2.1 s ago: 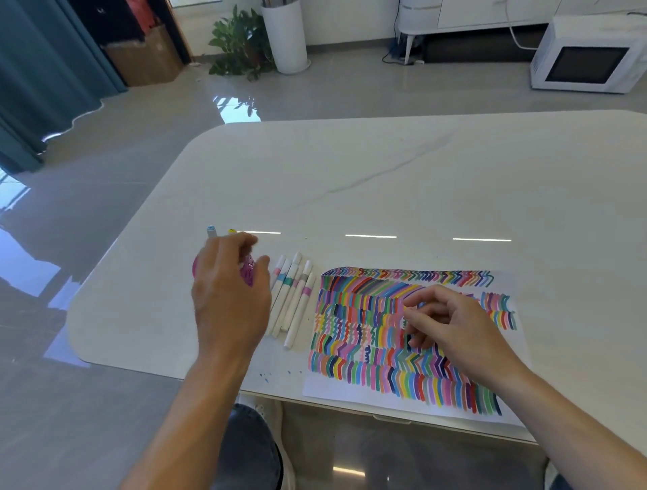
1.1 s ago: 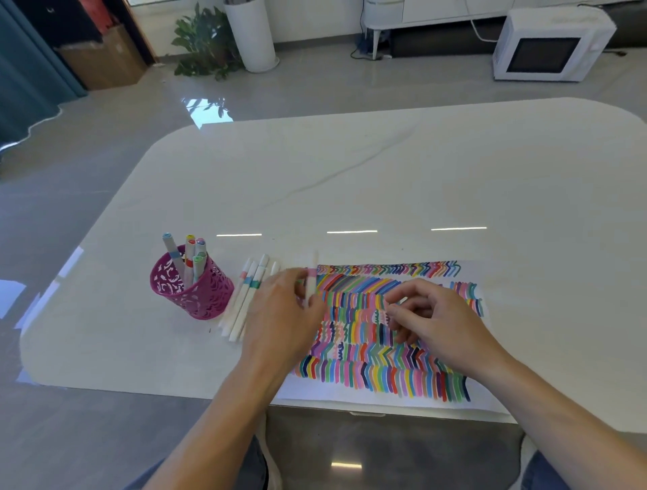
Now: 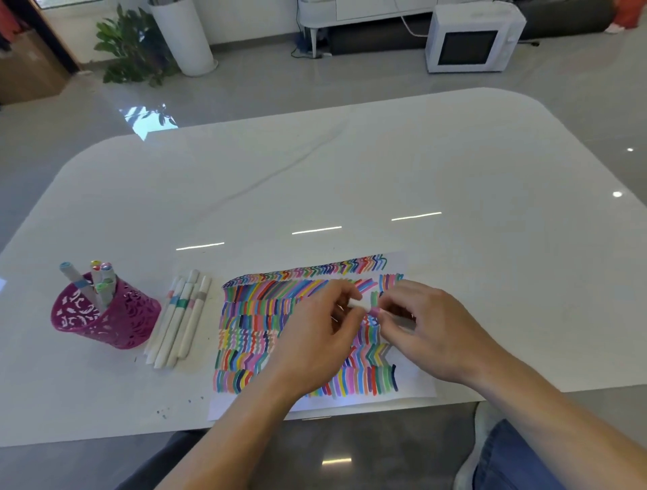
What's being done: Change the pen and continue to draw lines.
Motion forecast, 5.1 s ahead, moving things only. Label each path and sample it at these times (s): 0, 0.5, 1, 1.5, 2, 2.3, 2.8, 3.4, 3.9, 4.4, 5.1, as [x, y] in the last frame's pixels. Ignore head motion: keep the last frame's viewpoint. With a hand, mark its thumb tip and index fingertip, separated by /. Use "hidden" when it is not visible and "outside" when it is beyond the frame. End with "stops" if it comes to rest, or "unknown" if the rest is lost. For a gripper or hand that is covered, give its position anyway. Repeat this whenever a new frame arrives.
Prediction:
white marker with magenta band: [389, 317] [389, 326] [392, 328] [420, 321] [422, 297] [412, 314] [431, 311] [423, 313] [425, 314] [433, 286] [411, 279]
left hand: [364, 308]/[367, 303] [367, 322]/[372, 318] [361, 325]/[375, 321] [356, 311]/[359, 303] [364, 327]/[369, 311] [364, 331]/[371, 311] [365, 331]/[370, 313] [365, 330]/[370, 313] [363, 329]/[370, 309] [359, 319]/[364, 302] [357, 306]/[368, 290]
right hand: [374, 317]/[384, 324] [371, 331]/[392, 334] [370, 329]/[412, 348] [393, 314]/[427, 342] [413, 293]/[405, 282] [402, 308]/[392, 289] [399, 300]/[404, 298] [391, 305]/[404, 312] [390, 310]/[411, 319] [400, 282]/[404, 284] [396, 275]/[389, 283]

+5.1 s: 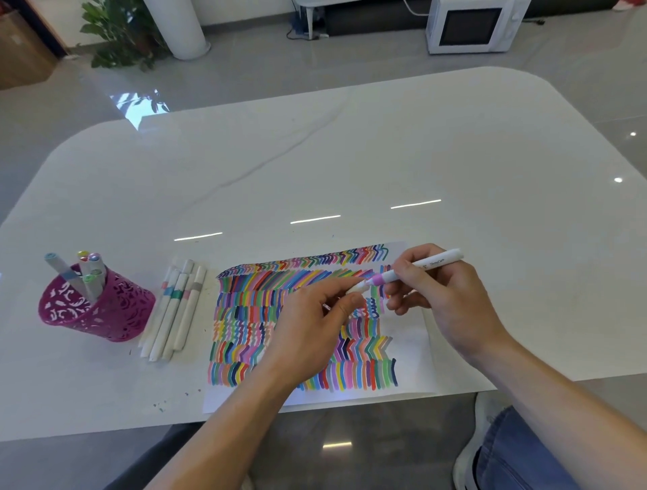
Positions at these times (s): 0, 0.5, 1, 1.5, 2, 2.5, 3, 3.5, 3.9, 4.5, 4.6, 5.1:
white marker with magenta band: [414, 267] [399, 276] [393, 276] [352, 266] [234, 257] [56, 249] [23, 258] [69, 295] hidden hidden hidden hidden
white marker with gray band: [189, 308] [189, 308] [189, 308] [189, 308] [189, 308] [189, 308] [189, 308] [189, 308] [189, 308] [189, 308] [189, 308] [206, 281]
left hand: [358, 295]/[368, 279] [351, 293]/[365, 289] [347, 290]/[357, 288] [326, 277]/[327, 261] [230, 256]/[231, 229] [48, 251]/[42, 224] [11, 259]/[13, 240] [88, 273]/[85, 261] [98, 279]/[77, 267] [202, 309]/[190, 284] [205, 312]/[193, 282] [218, 295]/[199, 265]
right hand: [398, 263]/[391, 270] [384, 274]/[381, 280] [380, 275]/[372, 278] [372, 274]/[377, 279] [356, 297]/[370, 299] [341, 295]/[351, 297] [334, 294]/[343, 296] stops

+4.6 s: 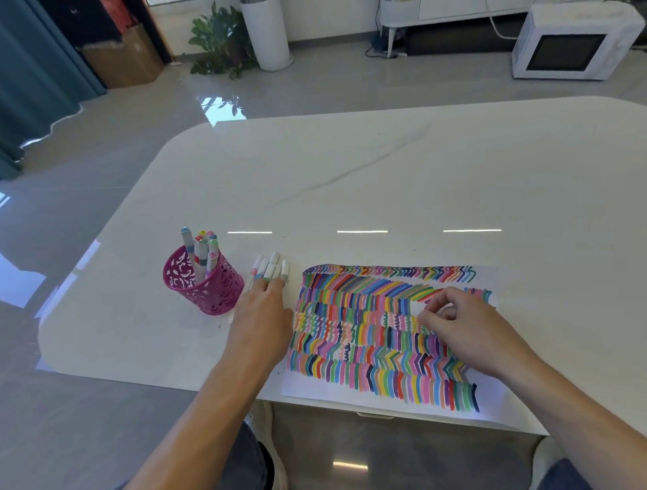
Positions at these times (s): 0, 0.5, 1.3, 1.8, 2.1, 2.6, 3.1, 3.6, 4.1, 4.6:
white marker with gray band: [284, 274] [302, 273] [452, 308] [484, 330] [487, 336] [507, 338] [507, 302] [481, 319] [521, 327] [513, 329]
left hand: [290, 302]/[282, 272] [309, 288]/[295, 258] [433, 314]/[441, 290] [463, 324]/[470, 312] [469, 332]/[465, 327] [458, 328]/[456, 328] [463, 355]/[463, 341] [456, 356]/[454, 342] stops
right hand: [416, 308]/[425, 311] [416, 308]/[423, 312] [442, 291]/[442, 308] [474, 330]/[460, 321] [474, 334]/[487, 342] [478, 335]/[516, 358] [505, 303]/[490, 282] [494, 322]/[480, 299] [483, 312]/[492, 316] [476, 314]/[490, 322]

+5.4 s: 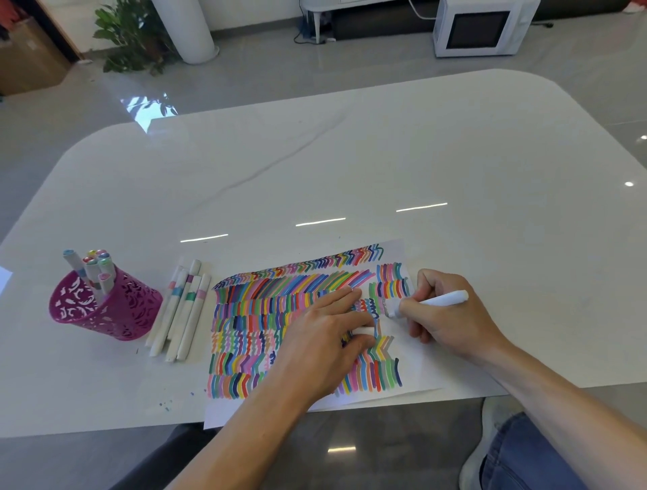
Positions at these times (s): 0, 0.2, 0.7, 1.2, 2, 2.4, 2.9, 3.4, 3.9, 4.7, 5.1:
white marker with gray band: [433, 302] [443, 287] [426, 256] [411, 266] [397, 280] [385, 277] [311, 273] [144, 244] [86, 263] [103, 282] [104, 283]
left hand: [378, 335]/[381, 316] [377, 334]/[380, 317] [354, 296]/[361, 283] [355, 296]/[364, 282] [354, 295]/[366, 295] [345, 283]/[355, 276] [276, 255]/[278, 240] [129, 239]/[128, 214] [78, 262]/[67, 241] [110, 280]/[93, 256] [187, 301]/[183, 277]
right hand: [396, 301]/[417, 308] [412, 285]/[426, 294] [413, 256]/[399, 259] [402, 266]/[399, 270] [390, 282]/[386, 281] [386, 282]/[377, 276] [346, 290]/[345, 290] [316, 296]/[315, 307] [304, 304]/[305, 315] stops

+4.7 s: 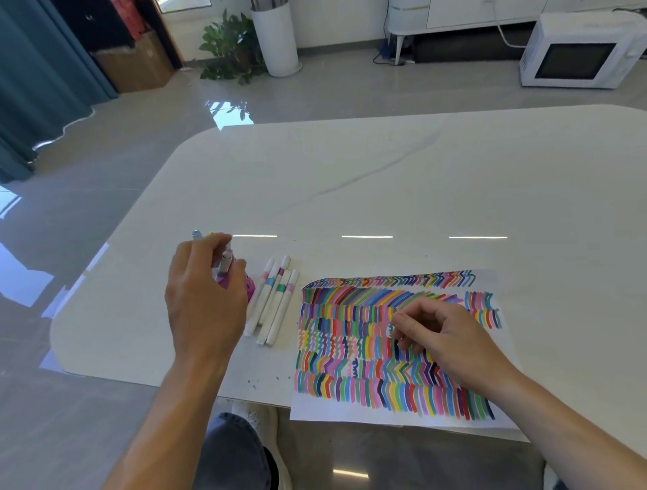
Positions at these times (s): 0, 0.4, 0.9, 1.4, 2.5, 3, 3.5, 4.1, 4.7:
white marker with light pink band: [282, 307] [282, 307] [282, 307] [301, 286] [398, 308] [468, 317] [493, 335] [510, 352] [535, 339]
paper sheet with colorful lines: [401, 349] [401, 349] [401, 349] [401, 349] [387, 338] stops
left hand: [237, 261]/[228, 239] [287, 292]/[286, 269] [291, 303]/[286, 283] [294, 302]/[290, 300] [393, 324]/[397, 299] [428, 310]/[428, 278] [458, 332]/[465, 318] [466, 338]/[470, 342] [444, 320]/[447, 323]
right hand: [395, 317]/[394, 328] [399, 316]/[397, 327] [403, 317]/[401, 327] [404, 317]/[402, 328] [401, 306]/[388, 304] [447, 299]/[440, 318] [470, 334]/[457, 330] [470, 352]/[518, 370] [487, 332]/[514, 355]

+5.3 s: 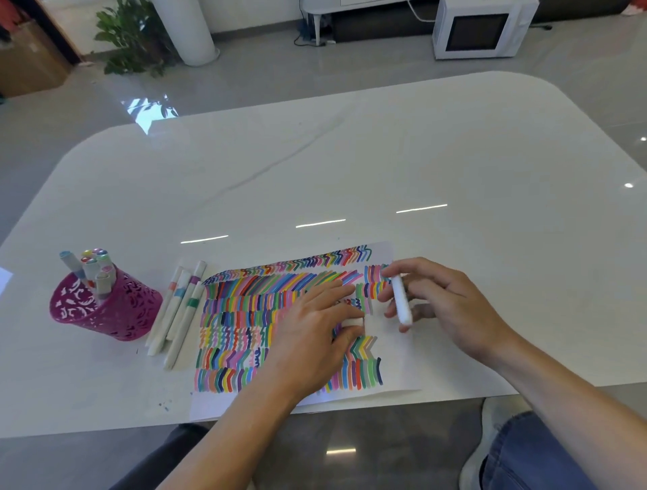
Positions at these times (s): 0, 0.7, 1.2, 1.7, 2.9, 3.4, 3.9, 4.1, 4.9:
white marker with light pink band: [400, 299] [416, 304] [414, 306] [415, 308] [434, 248] [412, 269] [394, 273] [394, 273] [365, 267]
left hand: [361, 328]/[363, 313] [360, 328]/[364, 315] [360, 328]/[365, 312] [360, 327]/[365, 313] [350, 290]/[354, 271] [357, 299]/[364, 280] [346, 288]/[359, 290] [344, 285]/[357, 286] [322, 279]/[328, 264]
right hand: [410, 282]/[385, 279] [384, 295]/[396, 299] [381, 297]/[397, 303] [381, 302]/[400, 308] [411, 244]/[398, 247] [392, 272]/[390, 277] [380, 272]/[376, 280] [379, 271]/[374, 279] [367, 270]/[357, 268]

